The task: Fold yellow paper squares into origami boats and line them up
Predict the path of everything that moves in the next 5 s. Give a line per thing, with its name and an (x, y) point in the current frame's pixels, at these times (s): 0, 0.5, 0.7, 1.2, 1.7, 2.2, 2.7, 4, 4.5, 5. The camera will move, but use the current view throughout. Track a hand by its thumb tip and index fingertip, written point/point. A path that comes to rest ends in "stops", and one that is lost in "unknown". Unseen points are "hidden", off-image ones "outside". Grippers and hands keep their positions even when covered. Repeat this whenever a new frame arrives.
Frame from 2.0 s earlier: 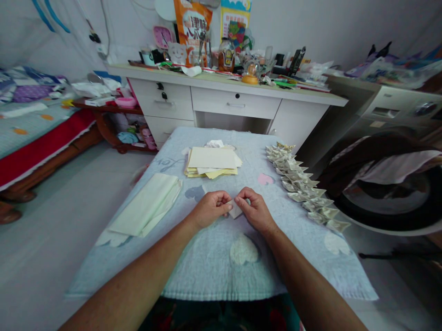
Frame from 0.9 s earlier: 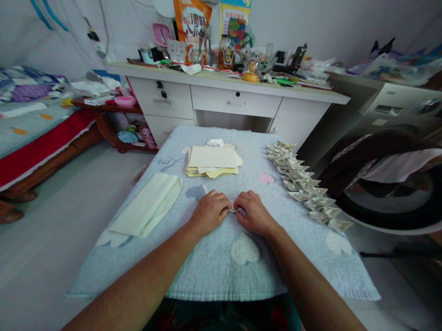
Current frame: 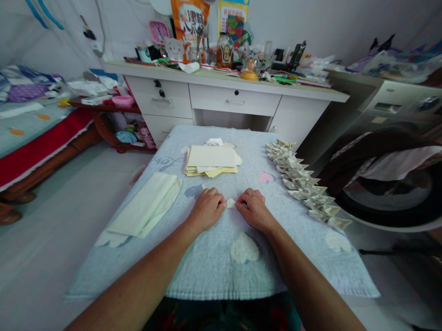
left hand: (225, 203)/(224, 208) (225, 204)/(222, 206) (225, 205)/(221, 206) (222, 203)/(225, 201) (228, 202)/(235, 203) (228, 203)/(235, 203) (227, 204)/(234, 202) (224, 204)/(232, 195) (229, 206)/(225, 202) (223, 207)/(226, 203)
right hand: (237, 203)/(237, 207) (236, 203)/(239, 207) (236, 204)/(239, 207) (236, 204)/(238, 206) (237, 205)/(238, 205) (241, 202)/(239, 203) (227, 203)/(238, 186) (232, 205)/(239, 184) (232, 204)/(239, 184) (237, 208)/(237, 199)

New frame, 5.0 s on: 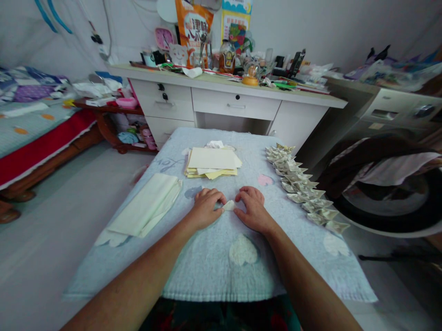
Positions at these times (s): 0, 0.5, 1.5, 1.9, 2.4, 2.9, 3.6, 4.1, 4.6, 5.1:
small folded pale yellow paper: (229, 205) (231, 205) (231, 199) (232, 196) (233, 196) (236, 196) (232, 199) (228, 195) (231, 200) (230, 201)
left hand: (222, 209)/(225, 205) (230, 208)/(229, 207) (228, 204)/(234, 196) (228, 200)/(230, 192) (230, 203)/(231, 191) (232, 205)/(233, 197) (229, 201)/(232, 194) (231, 201)/(228, 190) (234, 207)/(230, 202) (234, 207)/(229, 209)
right hand: (236, 210)/(236, 201) (234, 208)/(234, 207) (234, 201)/(237, 208) (234, 204)/(235, 192) (235, 202)/(237, 196) (234, 201)/(237, 194) (238, 202)/(234, 195) (236, 207)/(227, 201) (232, 201)/(234, 202) (231, 201)/(234, 203)

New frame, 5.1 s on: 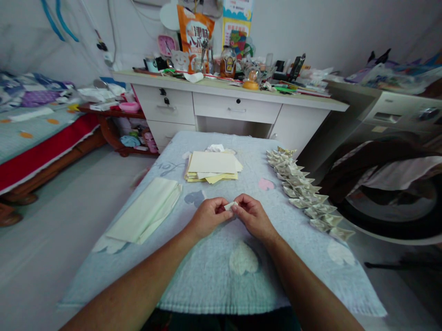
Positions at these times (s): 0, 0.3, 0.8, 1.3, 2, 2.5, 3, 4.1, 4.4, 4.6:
small folded pale yellow paper: (231, 206) (229, 206) (230, 211) (230, 211) (232, 207) (232, 208) (232, 215) stops
left hand: (234, 213)/(230, 214) (232, 213)/(228, 215) (235, 217)/(228, 221) (236, 216)/(231, 218) (232, 207)/(231, 208) (233, 209)/(231, 204) (228, 218)/(235, 213) (230, 219)/(231, 220) stops
right hand: (232, 207)/(234, 209) (231, 207)/(235, 212) (231, 209)/(235, 213) (232, 208)/(235, 212) (233, 208)/(237, 215) (236, 214)/(236, 205) (240, 215)/(236, 213) (236, 218)/(232, 217) (233, 219)/(230, 219) (232, 218)/(231, 221)

